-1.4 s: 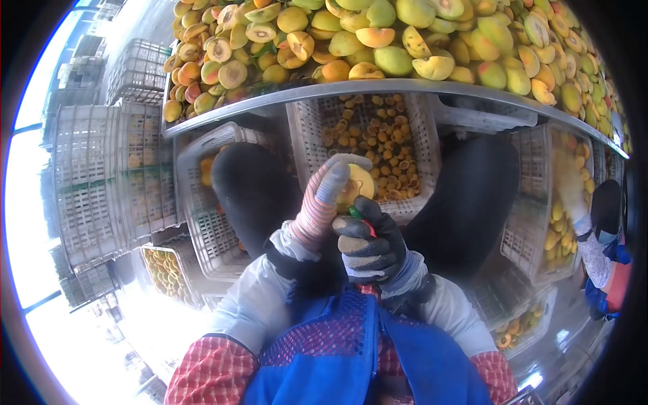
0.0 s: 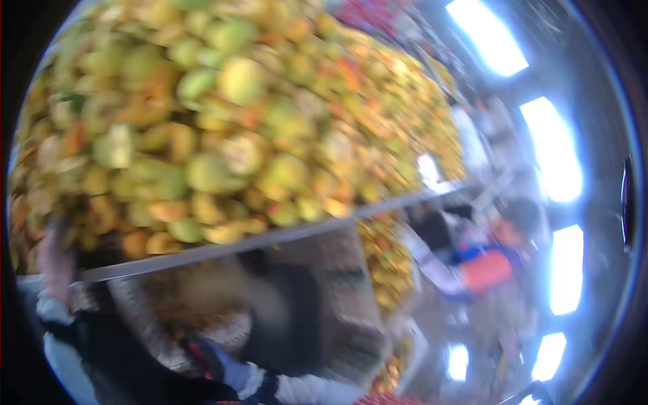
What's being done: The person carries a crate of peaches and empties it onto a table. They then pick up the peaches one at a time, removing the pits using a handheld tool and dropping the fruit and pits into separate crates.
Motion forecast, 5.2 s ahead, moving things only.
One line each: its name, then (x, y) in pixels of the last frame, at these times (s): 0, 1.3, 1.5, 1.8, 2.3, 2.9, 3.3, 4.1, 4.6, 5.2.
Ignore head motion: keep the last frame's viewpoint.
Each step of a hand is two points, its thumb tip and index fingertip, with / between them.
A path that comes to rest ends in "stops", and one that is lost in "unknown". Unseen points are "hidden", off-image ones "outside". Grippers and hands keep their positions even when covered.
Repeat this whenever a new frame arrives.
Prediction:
red and green pitting tool: (197, 359) (197, 369) (199, 369) (212, 397) (206, 388) (195, 355) (190, 342) (194, 373) (202, 371) (202, 369)
yellow-green peach half: (35, 231) (35, 231) (35, 231) (35, 231) (35, 231) (35, 231) (50, 259) (170, 358) (182, 355) (187, 355)
left hand: (66, 242)/(59, 217) (163, 355)/(173, 346) (172, 353)/(182, 348) (180, 357)/(185, 351) (178, 352)/(195, 350) (42, 264)/(24, 245) (56, 280)/(48, 242) (158, 361)/(168, 341) (174, 353)/(182, 344) (178, 352)/(186, 347)
right hand: (198, 341)/(191, 341) (194, 384)/(191, 364) (195, 386)/(191, 370) (210, 389)/(211, 404) (207, 375)/(226, 399) (193, 340)/(189, 362) (186, 325)/(175, 341) (193, 390)/(183, 368) (200, 389)/(194, 377) (199, 384)/(194, 376)

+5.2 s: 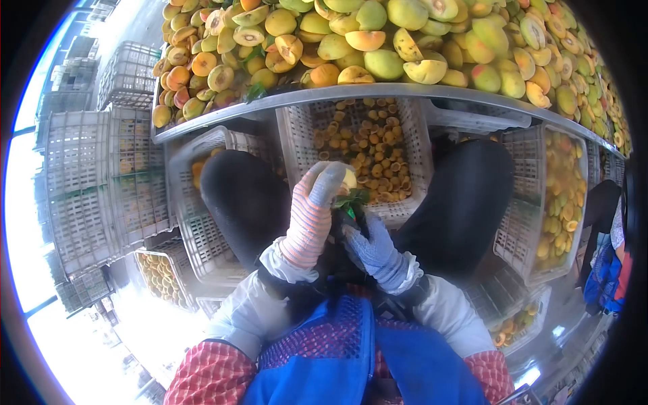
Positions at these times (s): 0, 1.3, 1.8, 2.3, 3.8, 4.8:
red and green pitting tool: (350, 213) (377, 223) (352, 215) (352, 186) (350, 205) (353, 215)
yellow-green peach half: (343, 181) (323, 182) (195, 170) hidden hidden hidden
yellow peach half: (221, 78) (221, 78) (221, 78) (228, 67) (337, 181) (348, 186)
left hand: (335, 169)/(347, 174) (307, 159)/(338, 171) (200, 166)/(192, 161) (237, 71)/(222, 62) (322, 161)/(341, 162) (340, 164)/(352, 174)
right hand: (336, 228)/(336, 220) (383, 205)/(380, 244) (358, 198)/(337, 217) (350, 174)/(333, 183) (338, 217)/(337, 203) (340, 228)/(337, 214)

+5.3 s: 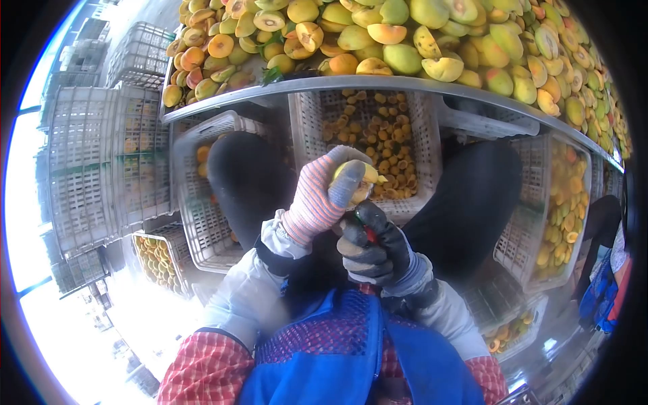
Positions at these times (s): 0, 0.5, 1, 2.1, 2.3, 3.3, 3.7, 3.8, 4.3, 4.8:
red and green pitting tool: (364, 227) (357, 211) (376, 195) (351, 173) (355, 179) (356, 170) (363, 168) (368, 173) (378, 155) (358, 186)
yellow peach half: (358, 180) (358, 181) (248, 162) hidden hidden hidden hidden hidden hidden hidden
orange peach half: (221, 46) (221, 46) (221, 46) (347, 145) (350, 150) hidden hidden hidden hidden hidden
yellow peach half: hidden hidden hidden (233, 56) (233, 56) (218, 62) (215, 64) (224, 63) (351, 145) (348, 156)
left hand: (361, 163)/(366, 167) (348, 156)/(368, 172) (219, 149)/(241, 141) (337, 122)/(346, 122) (336, 129)/(345, 126) (216, 72)/(202, 77) (235, 66)/(209, 64) (237, 66)/(211, 59) (345, 138)/(349, 126) (331, 141)/(342, 135)
right hand: (373, 207)/(360, 235) (368, 200)/(370, 230) (383, 181)/(373, 195) (342, 187)/(341, 164) (343, 194)/(348, 170) (365, 159)/(349, 177) (365, 153)/(348, 173) (370, 158)/(354, 176) (366, 167)/(361, 161) (350, 202)/(354, 175)

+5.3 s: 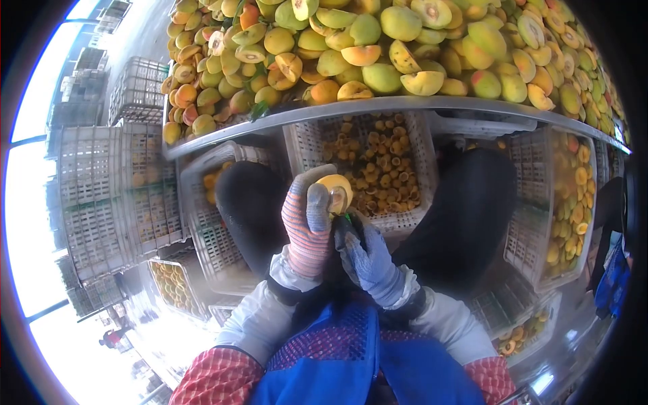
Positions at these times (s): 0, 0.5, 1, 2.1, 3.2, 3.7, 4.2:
red and green pitting tool: (348, 219) (352, 238) (357, 220) (339, 199) (357, 239) (356, 218) (356, 199)
yellow peach half: (335, 194) (338, 203) (208, 191) hidden hidden hidden hidden
red-tinged peach half: (241, 102) (241, 102) (241, 102) (319, 179) (345, 198) (234, 203) hidden
left hand: (319, 185)/(330, 173) (336, 192)/(346, 187) (202, 180)/(211, 172) (295, 153)/(326, 157) (342, 181)/(352, 179) (210, 192)/(226, 178) (275, 96)/(253, 80)
right hand: (339, 236)/(340, 211) (357, 219)/(349, 251) (366, 206)/(361, 231) (330, 215)/(329, 198) (361, 219)/(344, 249) (365, 205)/(358, 229) (358, 184)/(343, 206)

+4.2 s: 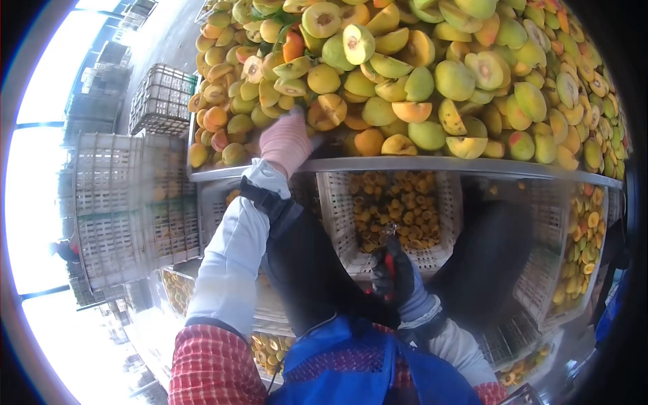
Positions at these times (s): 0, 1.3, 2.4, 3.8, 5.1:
red and green pitting tool: (390, 253) (388, 285) (411, 306) (394, 232) (386, 294)
yellow-green peach half: (302, 128) (385, 262) (376, 255) hidden hidden
orange peach half: hidden (327, 125) (327, 125) (371, 234) (383, 266)
left hand: (316, 139)/(293, 117) (380, 246)/(390, 253) (361, 240)/(392, 250) (350, 244)/(372, 221) (384, 250)/(390, 254)
right hand: (393, 239)/(377, 258) (378, 301)/(370, 287) (415, 284)/(407, 318) (399, 243)/(384, 230) (387, 298)/(375, 298)

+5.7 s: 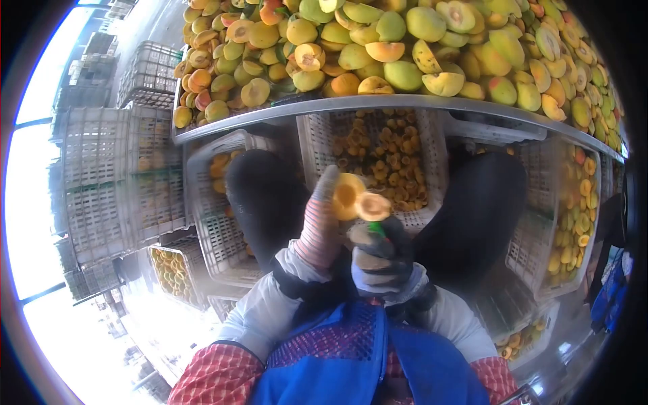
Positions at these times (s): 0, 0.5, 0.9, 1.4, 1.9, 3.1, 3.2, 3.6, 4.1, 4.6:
red and green pitting tool: (376, 229) (366, 211) (377, 192) (369, 207) (382, 239) (389, 211) (390, 215) (379, 199) (395, 173) (376, 208)
yellow-green peach half: (255, 92) (255, 92) (279, 98) (364, 178) (371, 195) (309, 200) (232, 192) hidden hidden hidden
yellow-green peach half: (309, 79) (309, 79) (309, 79) (309, 79) (309, 79) (309, 79) (309, 79) (300, 81) (364, 172) (363, 185)
left hand: (330, 170)/(356, 181) (226, 118)/(215, 113) (287, 98)/(272, 83) (352, 159)/(367, 162) (366, 178)/(375, 178) (272, 184)/(300, 180) (205, 183)/(232, 172) (306, 80)/(281, 77) (360, 190)/(366, 124) (349, 162)/(367, 165)
right hand: (387, 212)/(383, 246) (370, 196)/(360, 214) (380, 180)/(359, 189) (359, 220)/(356, 210) (381, 216)/(374, 248) (395, 199)/(381, 220) (394, 198)/(377, 218) (384, 181)/(366, 201) (392, 187)/(377, 174) (371, 219)/(371, 205)

